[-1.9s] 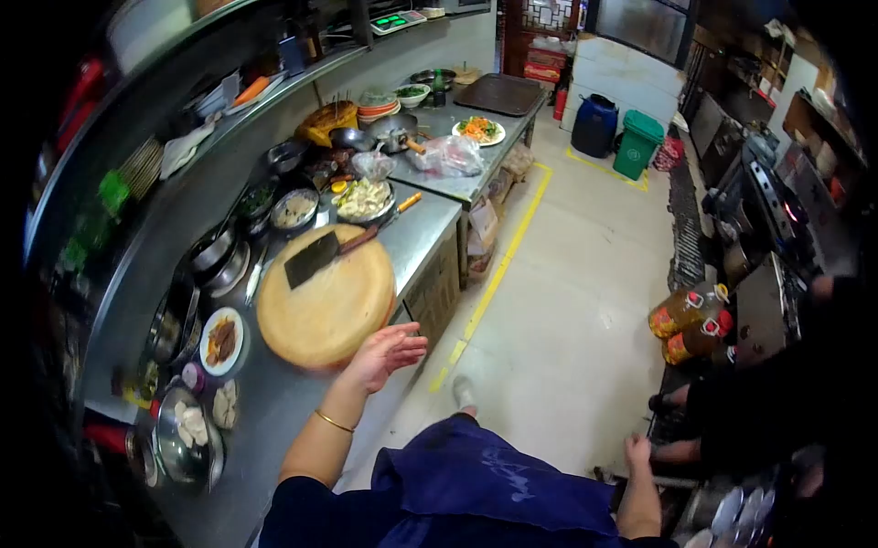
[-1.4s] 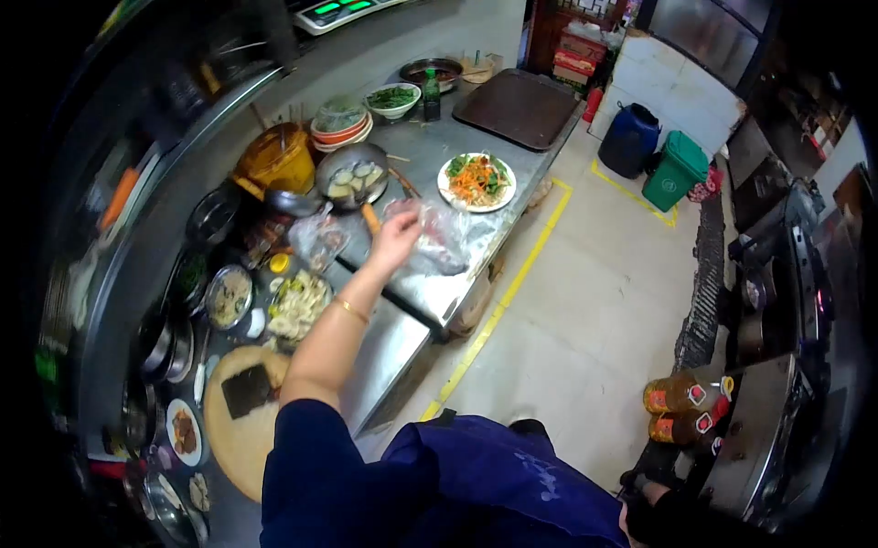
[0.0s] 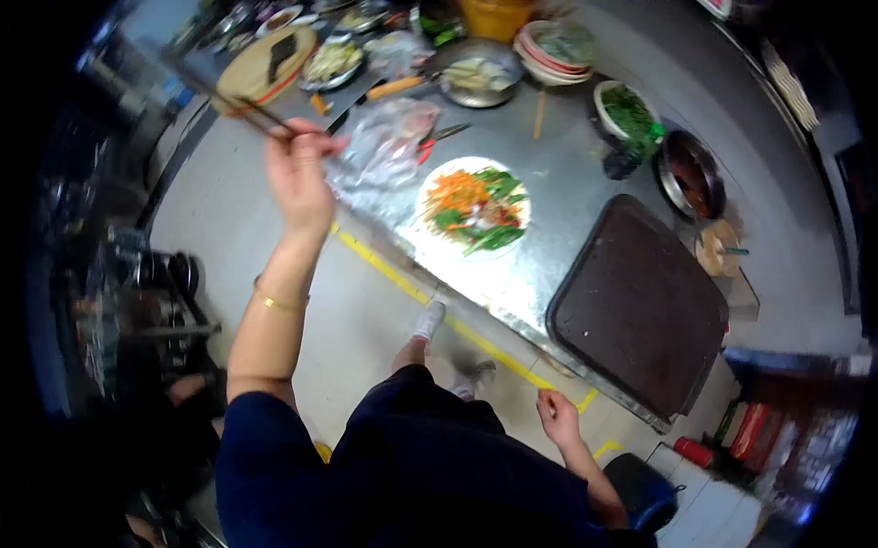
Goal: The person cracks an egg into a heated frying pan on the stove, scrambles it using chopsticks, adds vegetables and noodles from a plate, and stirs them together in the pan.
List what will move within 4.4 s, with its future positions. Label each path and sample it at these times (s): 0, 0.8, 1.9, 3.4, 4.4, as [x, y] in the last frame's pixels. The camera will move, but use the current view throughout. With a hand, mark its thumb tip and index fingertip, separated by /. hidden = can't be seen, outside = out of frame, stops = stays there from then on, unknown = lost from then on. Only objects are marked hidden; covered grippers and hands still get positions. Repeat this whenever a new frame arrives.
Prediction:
long wooden chopstick: [236, 104] [347, 337] [379, 342] outside outside
long wooden chopstick: [241, 100] [352, 336] [381, 342] outside outside
left hand: [306, 133]/[311, 129] [369, 338]/[373, 336] [387, 341]/[392, 339] outside outside
right hand: [542, 401]/[545, 393] [408, 296]/[414, 281] [434, 263]/[440, 260] [350, 534]/[353, 529] outside

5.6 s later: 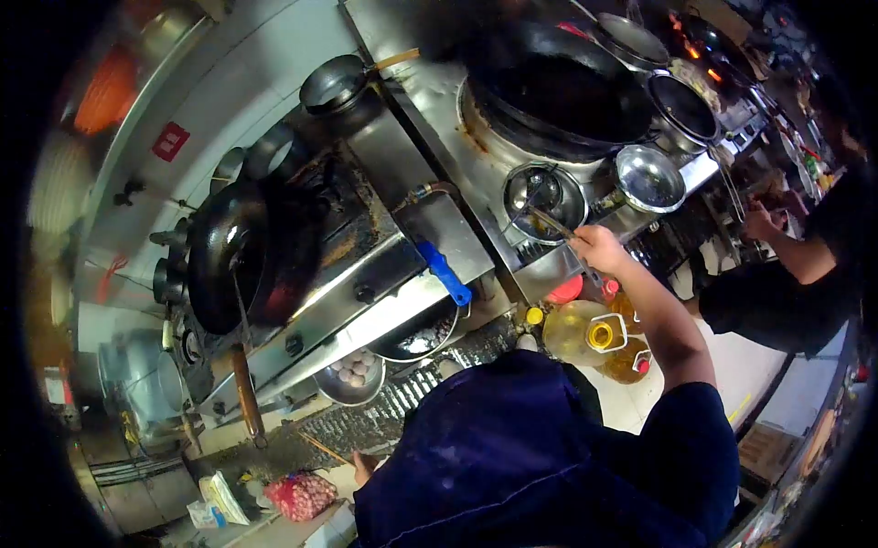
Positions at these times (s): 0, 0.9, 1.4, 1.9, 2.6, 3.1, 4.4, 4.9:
long wooden chopstick: [329, 451] [352, 463] [379, 487] [340, 498] [289, 422] [228, 481] [214, 450] [224, 475]
long wooden chopstick: [331, 449] [354, 460] [382, 490] [342, 499] [290, 421] [229, 480] [214, 448] [224, 473]
brown egg: hidden hidden hidden hidden [326, 435] [261, 474] [245, 461] [254, 474]
shiny steel ladle: [523, 200] [453, 129] [516, 159] [539, 196] [532, 200] stops
dark-handled wok ladle: [237, 258] [237, 258] [237, 258] [237, 258] [237, 258] [232, 256] [261, 213] [284, 225]
left hand: [357, 452]/[369, 462] [387, 459]/[387, 461] [396, 472]/[410, 470] [336, 494]/[346, 485] [338, 429]/[315, 408] [249, 479]/[261, 461] [235, 466]/[254, 446] [243, 481]/[259, 460]
right hand: [573, 242]/[577, 243] [547, 228]/[520, 213] [600, 226]/[593, 235] [578, 243]/[569, 247] [352, 453]/[306, 425] [223, 313]/[217, 304] [227, 200]/[234, 202] [220, 206]/[233, 203]

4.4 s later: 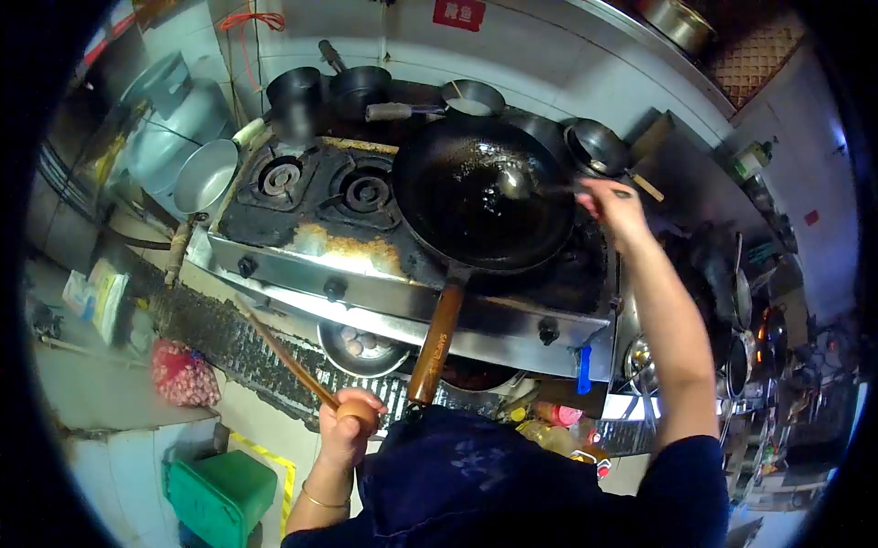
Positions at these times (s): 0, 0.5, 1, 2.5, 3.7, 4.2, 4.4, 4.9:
long wooden chopstick: [292, 362] [254, 390] [228, 406] [438, 538] [324, 474] [355, 473] [386, 466] [383, 467]
long wooden chopstick: [295, 359] [257, 389] [230, 404] [439, 535] [326, 475] [360, 474] [393, 466] [389, 467]
brown egg: [355, 416] [327, 427] [291, 423] [455, 545] hidden hidden hidden hidden
dark-handled wok ladle: [514, 182] [532, 218] [587, 185] hidden hidden hidden hidden hidden
left hand: [349, 422]/[372, 400] [310, 431]/[336, 410] [266, 422]/[292, 406] outside/[461, 517] [326, 490]/[322, 485] [359, 493]/[360, 491] [375, 490]/[375, 487] [356, 481]/[355, 477]
right hand: [594, 183]/[583, 185] [610, 193]/[604, 197] [576, 231]/[568, 214] [593, 441]/[588, 441] outside outside outside outside

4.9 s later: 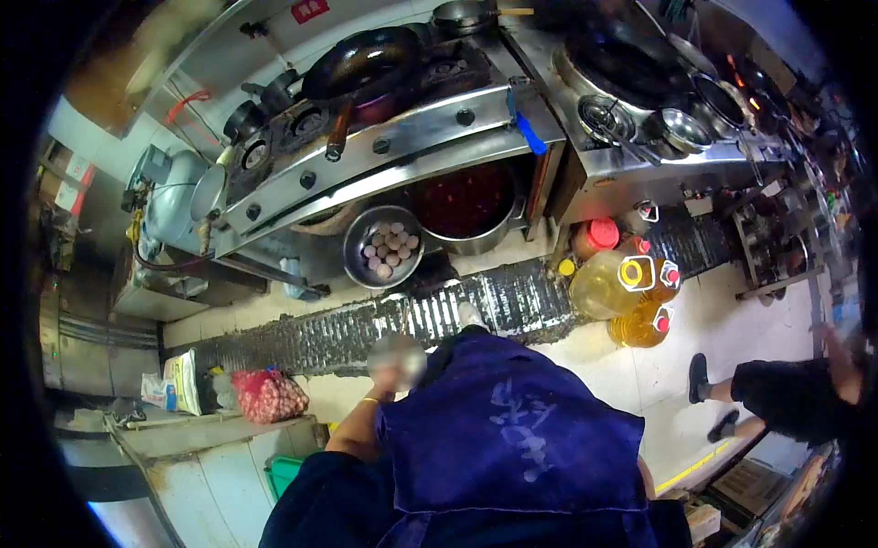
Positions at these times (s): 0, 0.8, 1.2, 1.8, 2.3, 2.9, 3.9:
long wooden chopstick: [412, 317] [409, 321] [408, 320] [423, 304] hidden hidden [430, 229]
long wooden chopstick: [419, 315] [415, 321] [412, 320] [429, 299] hidden hidden [431, 231]
left hand: [405, 356]/[404, 354] [412, 360]/[413, 349] [413, 358]/[413, 347] [422, 348]/[422, 336] [412, 356]/[413, 349] [415, 351]/[414, 344] [415, 253]/[412, 246]
right hand: [602, 417]/[607, 418] [602, 402]/[606, 406] [604, 399]/[610, 401] [599, 411]/[605, 415] [596, 397]/[600, 404] [599, 393]/[603, 401] [556, 385]/[563, 384]

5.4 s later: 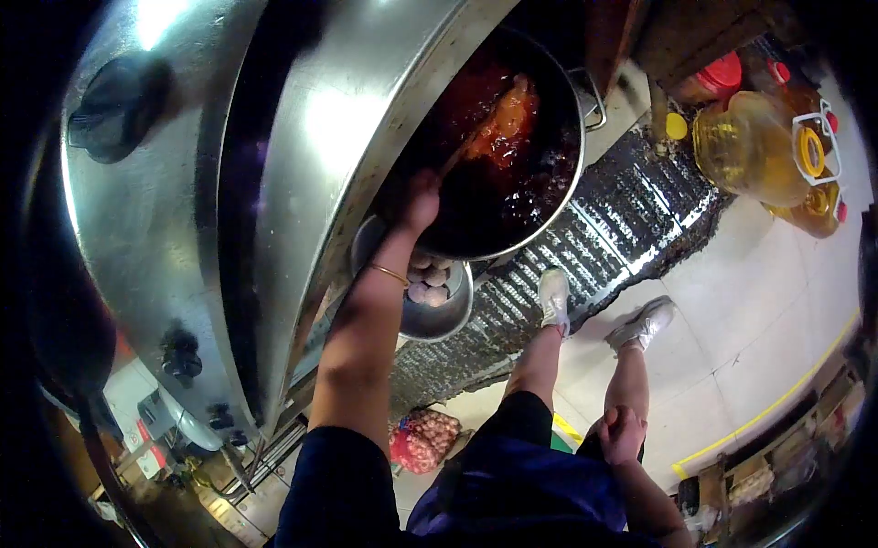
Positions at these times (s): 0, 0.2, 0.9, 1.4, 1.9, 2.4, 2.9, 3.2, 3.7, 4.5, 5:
long wooden chopstick: [466, 144] [474, 138] hidden hidden hidden hidden hidden hidden hidden [449, 195] [494, 247]
long wooden chopstick: [471, 145] [478, 140] hidden hidden hidden hidden hidden hidden hidden [452, 200] [508, 236]
left hand: [436, 178]/[434, 180] [438, 176]/[437, 178] [483, 85]/[482, 94] [499, 90]/[493, 85] [456, 159]/[456, 155] [425, 181]/[422, 180] [452, 209]/[448, 208] [453, 209]/[452, 211] [443, 194]/[439, 194] [425, 198]/[420, 199] [508, 272]/[520, 285]
right hand: [606, 426]/[620, 409] [606, 425]/[619, 408] [610, 424]/[625, 409] [613, 423]/[628, 409] [613, 423]/[627, 409] [611, 426]/[624, 414] [614, 426]/[627, 412] [614, 427]/[628, 413] [615, 427]/[629, 411] [618, 421]/[631, 407] [659, 402]/[672, 381]

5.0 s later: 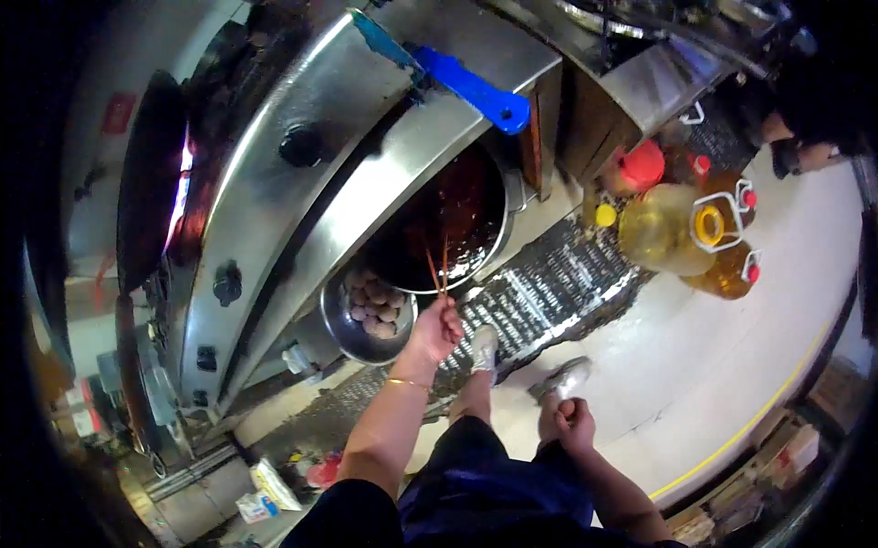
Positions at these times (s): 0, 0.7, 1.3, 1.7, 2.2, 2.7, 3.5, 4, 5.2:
long wooden chopstick: [435, 277] [449, 300] [469, 300] [454, 303] [444, 366] [438, 368] [436, 355] [442, 351] [433, 352]
long wooden chopstick: [444, 271] [455, 296] [473, 302] [480, 248] hidden hidden hidden [424, 210] hidden
left hand: [442, 295]/[448, 303] [461, 310]/[471, 318] [481, 317]/[492, 315] [467, 321]/[475, 320] [455, 368]/[462, 363] [453, 370]/[457, 367] [452, 360]/[455, 357] [456, 356]/[461, 353] [447, 355]/[450, 354]
right hand: [557, 416]/[569, 402] [491, 352]/[489, 328] [490, 334]/[495, 320] [508, 270]/[504, 262] [453, 190]/[459, 185] [423, 206]/[431, 195] [449, 175]/[449, 169] [440, 211]/[438, 208] [408, 220]/[414, 215]

